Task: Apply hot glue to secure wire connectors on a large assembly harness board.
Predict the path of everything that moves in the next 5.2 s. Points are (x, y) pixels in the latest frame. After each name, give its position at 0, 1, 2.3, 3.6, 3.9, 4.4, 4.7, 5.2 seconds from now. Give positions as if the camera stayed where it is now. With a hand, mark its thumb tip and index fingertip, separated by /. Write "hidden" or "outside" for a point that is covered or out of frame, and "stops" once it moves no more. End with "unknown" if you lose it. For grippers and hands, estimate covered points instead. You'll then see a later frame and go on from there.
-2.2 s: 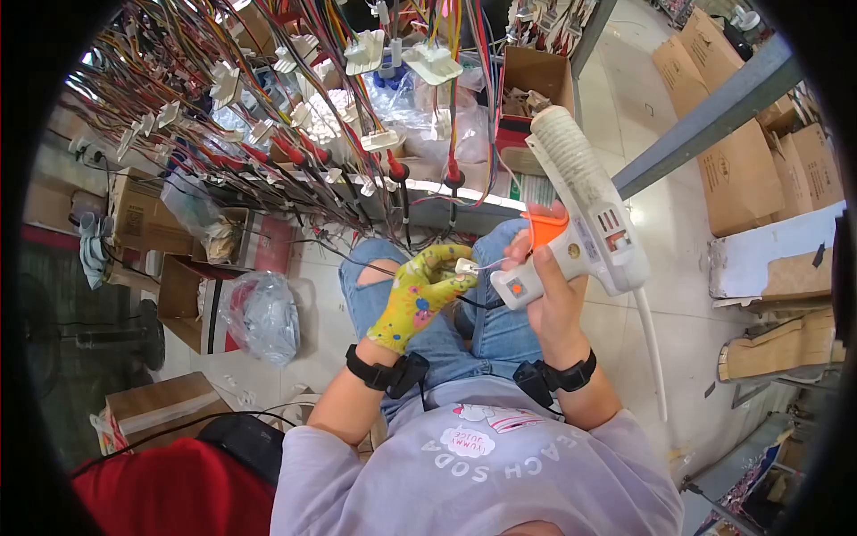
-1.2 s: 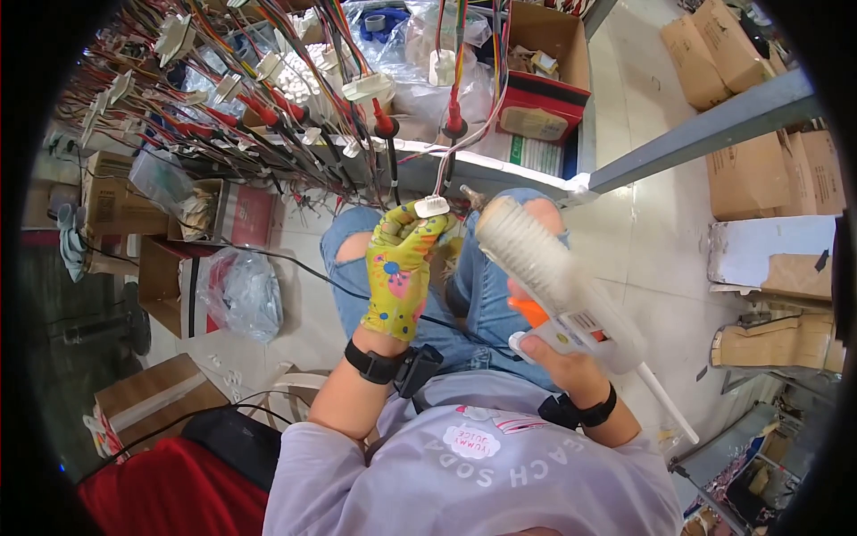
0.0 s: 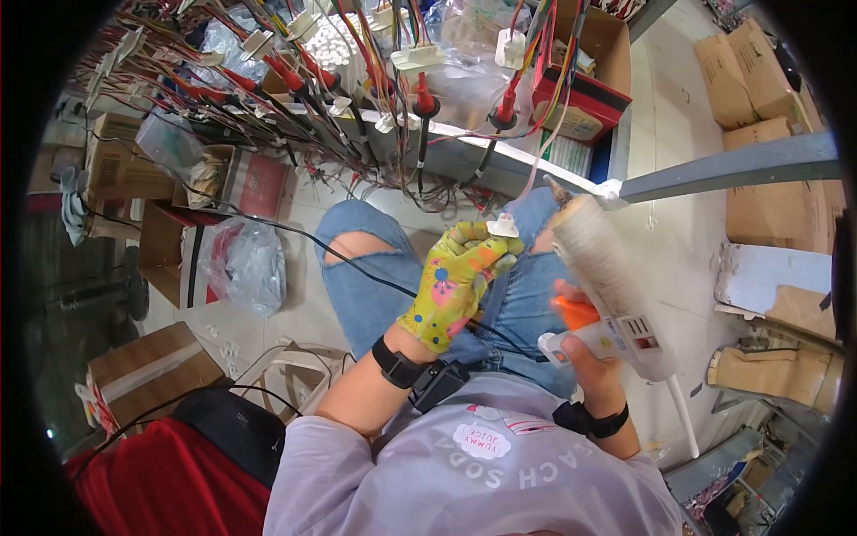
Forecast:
white hot glue gun with orange trigger: (611, 295) (566, 313) (568, 314) (561, 319) (561, 318) (561, 318) (556, 322) (556, 324)
small white connector with pink and white wires: (502, 226) (481, 208) (480, 213) (469, 222) stops
left hand: (497, 245)/(497, 228) (468, 229)/(451, 210) (462, 232)/(447, 211) (438, 230)/(450, 214) (434, 232)/(451, 217) (429, 231)/(451, 217) (430, 239)/(452, 221) (432, 240)/(448, 217)
right hand: (563, 343)/(581, 283) (533, 360)/(532, 330) (539, 355)/(540, 332) (534, 358)/(533, 340) (535, 357)/(532, 341) (535, 358)/(532, 339) (532, 361)/(528, 347) (524, 365)/(528, 345)

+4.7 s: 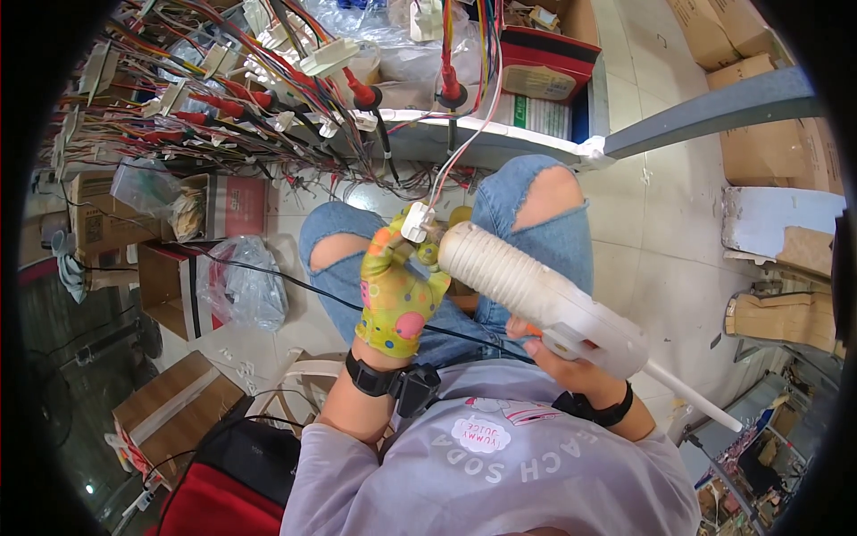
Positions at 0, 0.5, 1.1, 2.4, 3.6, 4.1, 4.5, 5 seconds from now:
white hot glue gun with orange trigger: (549, 301) (550, 303) (555, 300) (562, 284) (590, 286) (582, 287) stops
small white connector with pink and white wires: (418, 222) (419, 224) (413, 226) (441, 172) (434, 117) stops
left hand: (397, 237)/(418, 213) (398, 238)/(413, 209) (392, 231)/(411, 212) (442, 194)/(438, 172) (414, 162)/(404, 145) (416, 182)/(399, 147) (414, 182)/(405, 155) (428, 204)/(420, 184)
right hand: (528, 346)/(521, 332) (522, 351)/(522, 330) (530, 347)/(524, 329) (538, 340)/(532, 287) (551, 338)/(546, 295) (549, 340)/(540, 299) stops

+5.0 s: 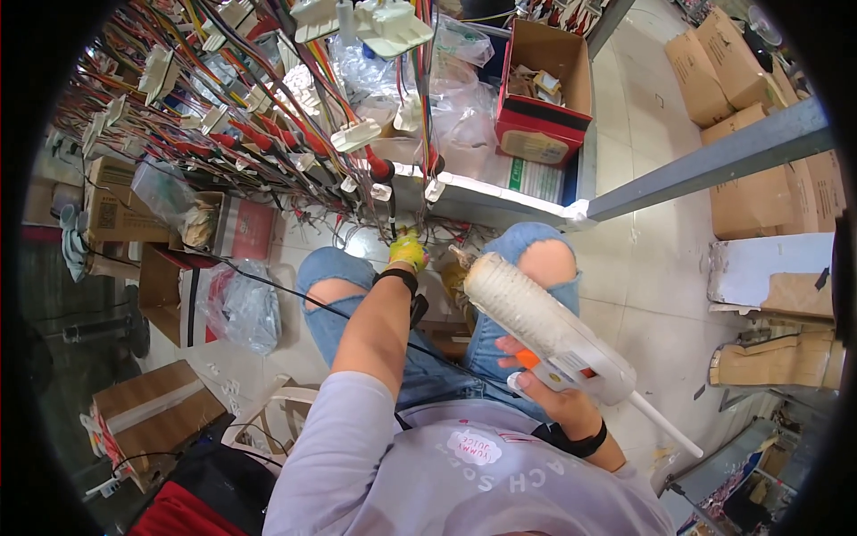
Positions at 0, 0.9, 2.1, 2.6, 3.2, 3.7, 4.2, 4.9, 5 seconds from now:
white hot glue gun with orange trigger: (553, 334) (552, 330) (570, 306) (561, 292) (531, 283) (505, 297) stops
wide white connector with multicolored wires: (355, 135) (355, 135) (361, 120) (346, 168) (324, 203) stops
left hand: (425, 253)/(418, 234) (437, 246)/(429, 236) (331, 130)/(366, 122) (352, 181)/(358, 157) (352, 215)/(341, 189) (365, 223)/(346, 198) (361, 222)/(339, 200) stops
right hand: (520, 378)/(514, 343) (518, 377)/(512, 342) (527, 366)/(538, 288) (516, 356)/(526, 279) (489, 352)/(489, 285) (473, 350)/(484, 317) (467, 354)/(473, 323) stops

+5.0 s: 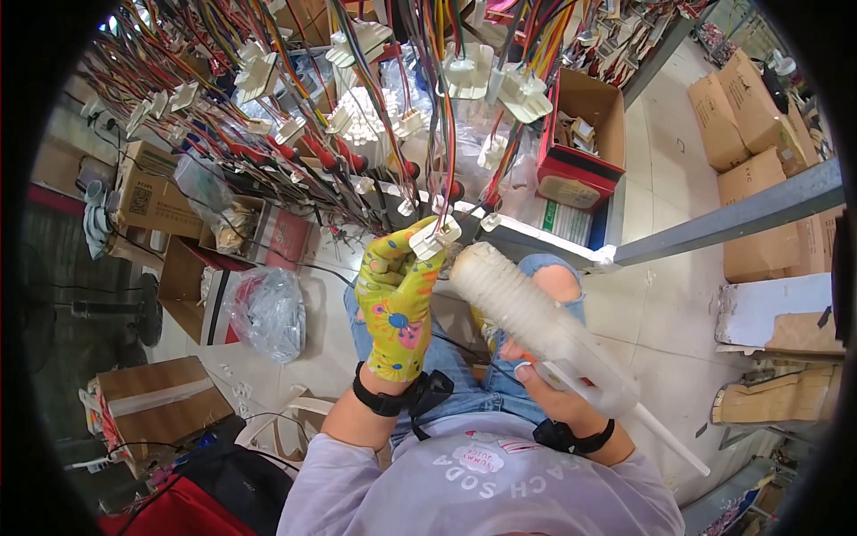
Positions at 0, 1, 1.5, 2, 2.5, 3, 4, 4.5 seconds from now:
white hot glue gun with orange trigger: (546, 331) (554, 330) (546, 334) (541, 337) (548, 340) (556, 337) (549, 347) (557, 347)
wide white connector with multicolored wires: (434, 237) (431, 241) (434, 240) (437, 241) (435, 244) (431, 248) (427, 258) (428, 260)
left hand: (435, 256)/(416, 232) (429, 256)/(411, 234) (435, 257)/(419, 230) (435, 262)/(417, 233) (435, 260)/(417, 235) (430, 263)/(413, 232) (403, 260)/(421, 236) (400, 260)/(422, 238)
right hand: (514, 374)/(519, 349) (522, 366)/(517, 350) (523, 367)/(520, 352) (522, 367)/(517, 355) (514, 374)/(519, 348) (530, 371)/(526, 354) (530, 373)/(523, 361) (536, 374)/(527, 365)

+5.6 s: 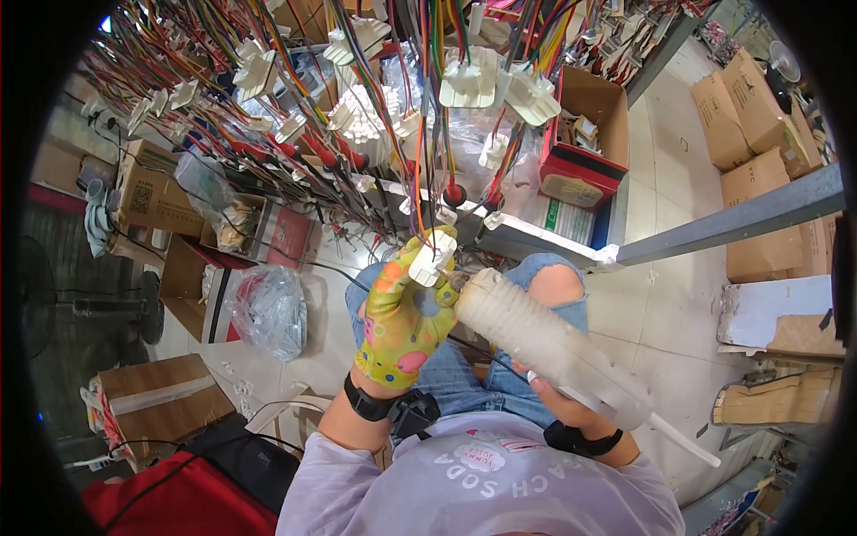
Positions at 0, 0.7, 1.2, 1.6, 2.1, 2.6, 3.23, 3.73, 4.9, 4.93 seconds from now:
white hot glue gun with orange trigger: (556, 348) (552, 350) (561, 348) (567, 345) (566, 347) (574, 337) (581, 338) (573, 337) stops
wide white connector with multicolored wires: (433, 257) (436, 257) (435, 255) (436, 258) (442, 261) (443, 266) (440, 233) (439, 244) stops
left hand: (407, 267)/(433, 235) (405, 269)/(432, 235) (410, 275)/(429, 230) (434, 280)/(439, 237) (424, 273)/(451, 244) (410, 267)/(455, 243) (438, 261)/(417, 228) (446, 268)/(416, 245) (449, 272)/(419, 252) (449, 272)/(419, 252)
right hand: (537, 375)/(528, 356) (539, 374)/(532, 351) (541, 376)/(534, 355) (547, 371)/(536, 361) (542, 373)/(534, 354) (545, 371)/(537, 355) (547, 381)/(543, 342) (540, 377)/(532, 352) (544, 376)/(538, 345) (545, 375)/(539, 345)

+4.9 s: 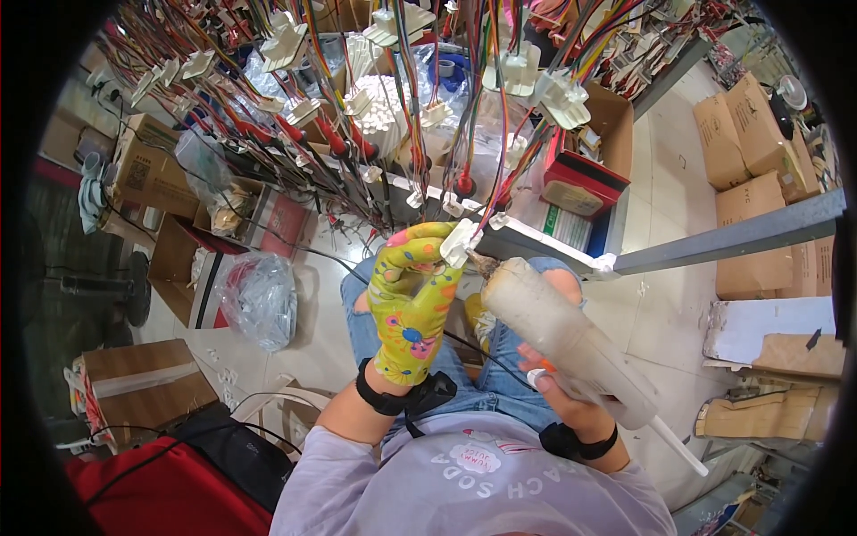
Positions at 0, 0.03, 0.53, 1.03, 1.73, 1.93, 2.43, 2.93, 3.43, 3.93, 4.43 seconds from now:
white hot glue gun with orange trigger: (570, 343) (572, 343) (573, 343) (585, 342) (593, 339) (595, 334) (592, 332) (551, 349) (540, 363) stops
wide white connector with multicolored wires: (461, 243) (460, 243) (458, 242) (461, 178) (457, 158) stops
small white connector with pink and white wires: (453, 205) (453, 205) (453, 205) (453, 205) (453, 205) (453, 205) (449, 202) (467, 272) (479, 284) stops
left hand: (460, 269)/(432, 246) (460, 269)/(432, 246) (458, 267)/(432, 244) (444, 204)/(440, 183) (421, 251)/(419, 234) (431, 257)/(428, 238) (435, 205)/(444, 202) (454, 280)/(446, 258) (458, 301)/(443, 274) stops
right hand: (541, 378)/(536, 347) (542, 377)/(538, 347) (544, 379)/(542, 344) (549, 383)/(545, 345) (552, 378)/(559, 332) (557, 373)/(569, 325) (553, 373)/(568, 323) (532, 394)/(533, 352) (519, 397)/(515, 379) stops

